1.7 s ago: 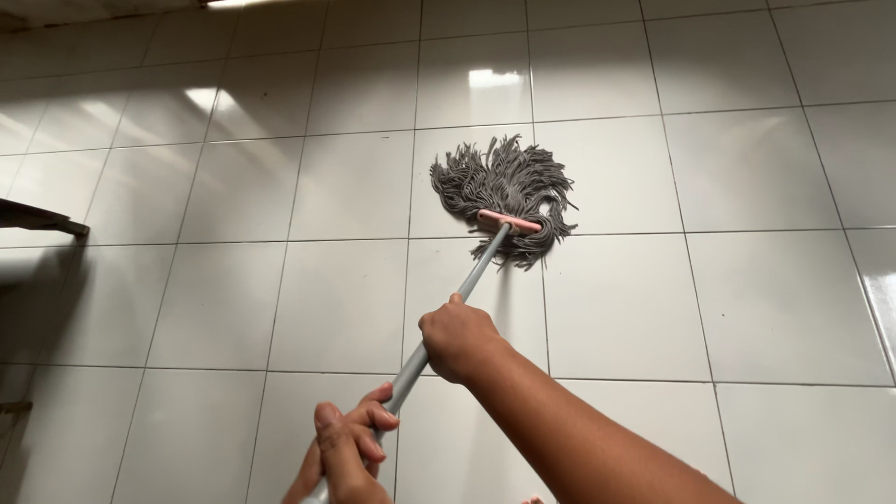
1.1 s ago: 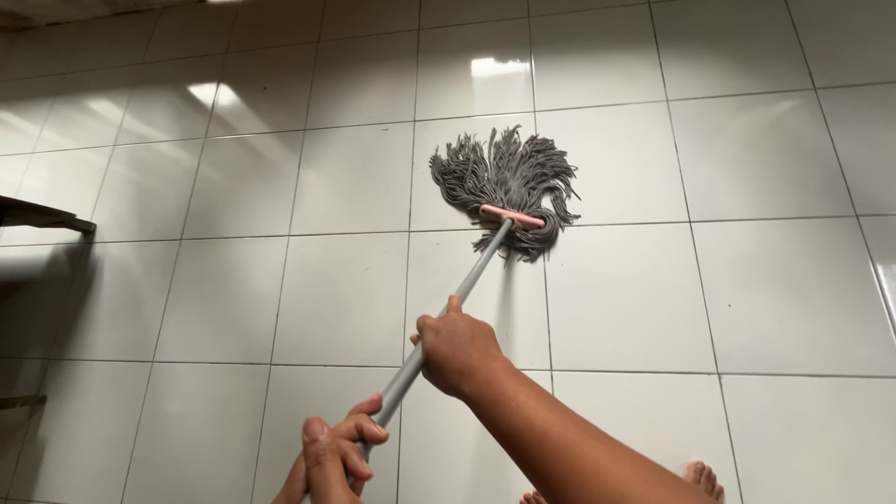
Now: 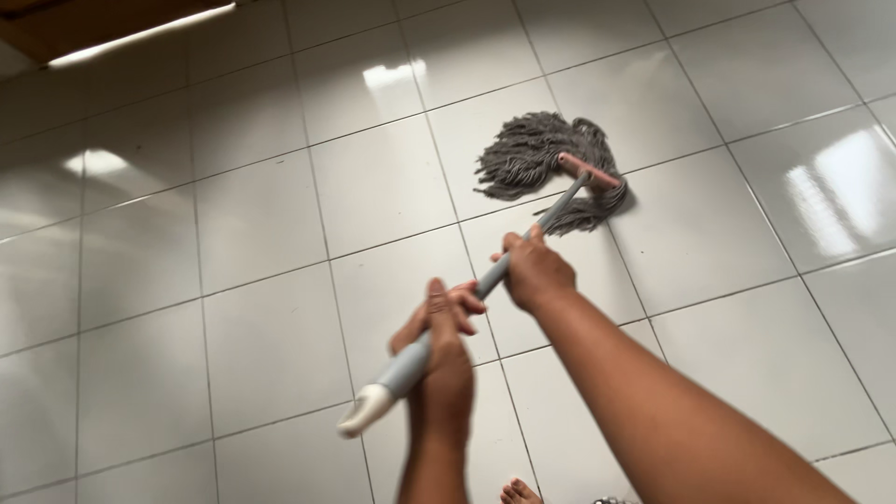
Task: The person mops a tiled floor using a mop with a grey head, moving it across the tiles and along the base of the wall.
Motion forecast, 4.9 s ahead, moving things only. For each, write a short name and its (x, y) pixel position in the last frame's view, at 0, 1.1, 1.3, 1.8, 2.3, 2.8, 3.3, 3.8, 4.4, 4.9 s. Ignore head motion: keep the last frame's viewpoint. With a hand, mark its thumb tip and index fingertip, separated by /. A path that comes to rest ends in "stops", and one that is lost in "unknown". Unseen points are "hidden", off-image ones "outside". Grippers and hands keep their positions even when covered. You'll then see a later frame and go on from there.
grey string mop with a long grey handle: (545, 220) (473, 255) (559, 228) (604, 224) (565, 232) (680, 226) (671, 180) (592, 176) (709, 150) (739, 156)
left hand: (437, 279)/(471, 333) (225, 339)/(270, 371) (410, 270)/(440, 313) (444, 234)/(463, 283) (402, 229)/(430, 279) (582, 222)/(605, 258) (581, 181)/(602, 218) (439, 170)/(455, 203) (630, 176)/(645, 185) (653, 193)/(659, 198)
right hand: (496, 257)/(509, 256) (408, 304)/(413, 297) (498, 252)/(501, 251) (526, 245)/(536, 247) (459, 276)/(479, 248) (583, 234)/(589, 250) (579, 203)/(582, 226) (494, 191)/(493, 203) (617, 196)/(616, 199) (636, 209)/(635, 209)

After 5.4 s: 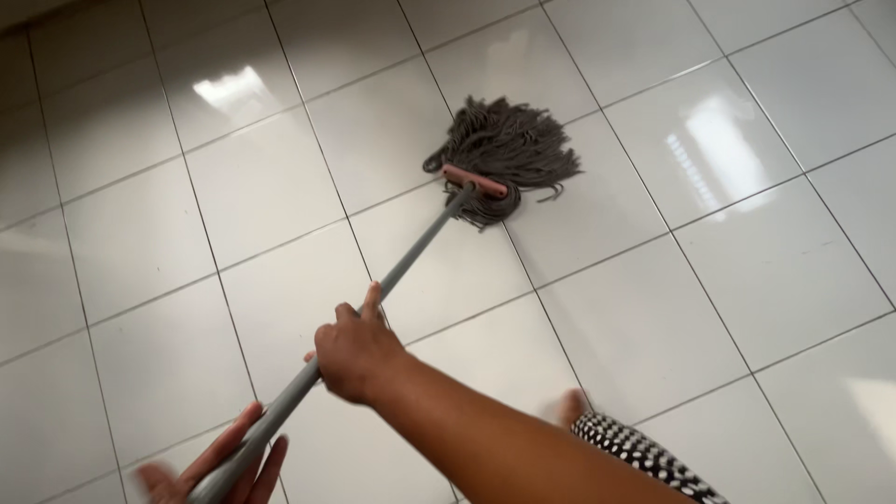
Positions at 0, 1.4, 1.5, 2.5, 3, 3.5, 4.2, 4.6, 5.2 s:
grey string mop with a long grey handle: (396, 273) (483, 280) (445, 287) (704, 278) (446, 425) (538, 390) (718, 267) (575, 302) (715, 257)
left hand: (173, 443)/(259, 427) (219, 470)/(276, 488) outside (579, 349)/(607, 402) outside outside (577, 348)/(625, 377) (368, 495)/outside (610, 339)/(648, 364)
right hand: (311, 364)/(337, 358) (385, 362)/(401, 354) (346, 387)/(377, 373) (622, 318)/(610, 315) outside/(366, 498) (439, 453)/(450, 443) (613, 304)/(621, 316) (475, 375)/(475, 376) (623, 299)/(620, 300)

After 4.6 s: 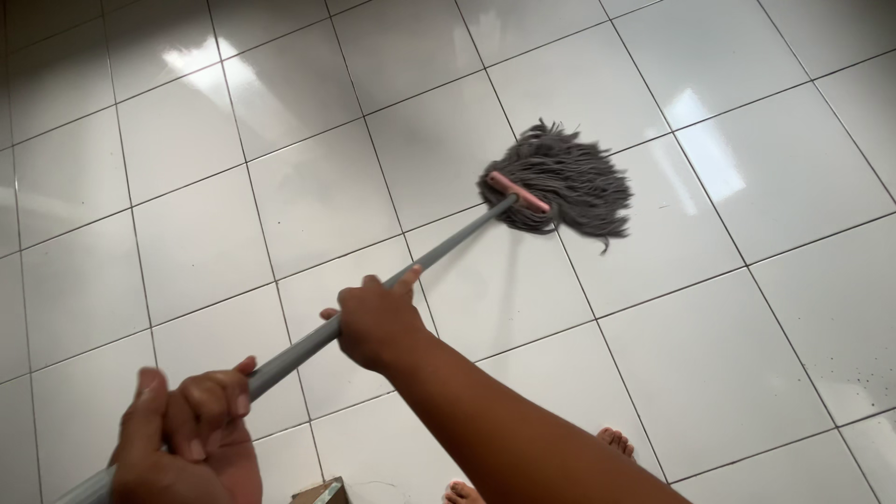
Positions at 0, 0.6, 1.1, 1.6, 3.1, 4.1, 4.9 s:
grey string mop with a long grey handle: (431, 258) (584, 236) (547, 274) (328, 319) (491, 258) (651, 269) (764, 245)
left hand: (146, 379)/(173, 440) (436, 290)/(462, 317) (347, 328)/(369, 380) outside (224, 303)/(249, 350) (444, 278)/(469, 328) (621, 268)/(646, 317)
right hand: (336, 314)/(342, 317) (518, 273)/(517, 274) (471, 302)/(474, 302) (231, 409)/(249, 397) (387, 288)/(415, 296) (544, 299)/(550, 284) (668, 288)/(669, 272)

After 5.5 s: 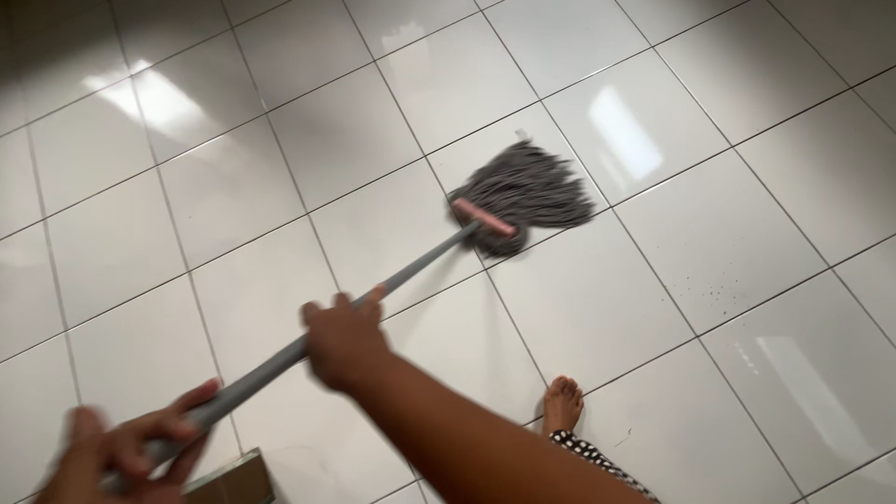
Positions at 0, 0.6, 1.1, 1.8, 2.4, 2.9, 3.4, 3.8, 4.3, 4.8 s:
grey string mop with a long grey handle: (399, 279) (410, 292) (680, 284) (658, 294) (688, 282) (390, 335) (317, 397) (474, 368) (801, 369) (537, 436)
left hand: (70, 404)/(123, 458) (154, 398)/(196, 452) (531, 318)/(557, 374) (485, 326)/(526, 358) (542, 322)/(569, 365) outside outside outside (658, 414)/(682, 486) outside
right hand: (312, 351)/(313, 326) (308, 346)/(336, 350) (578, 302)/(586, 317) (561, 320)/(546, 315) (589, 308)/(587, 309) (309, 412)/(299, 400) (213, 487)/(249, 470) (396, 417)/(402, 414) (662, 362)/(673, 379) (416, 496)/(406, 474)

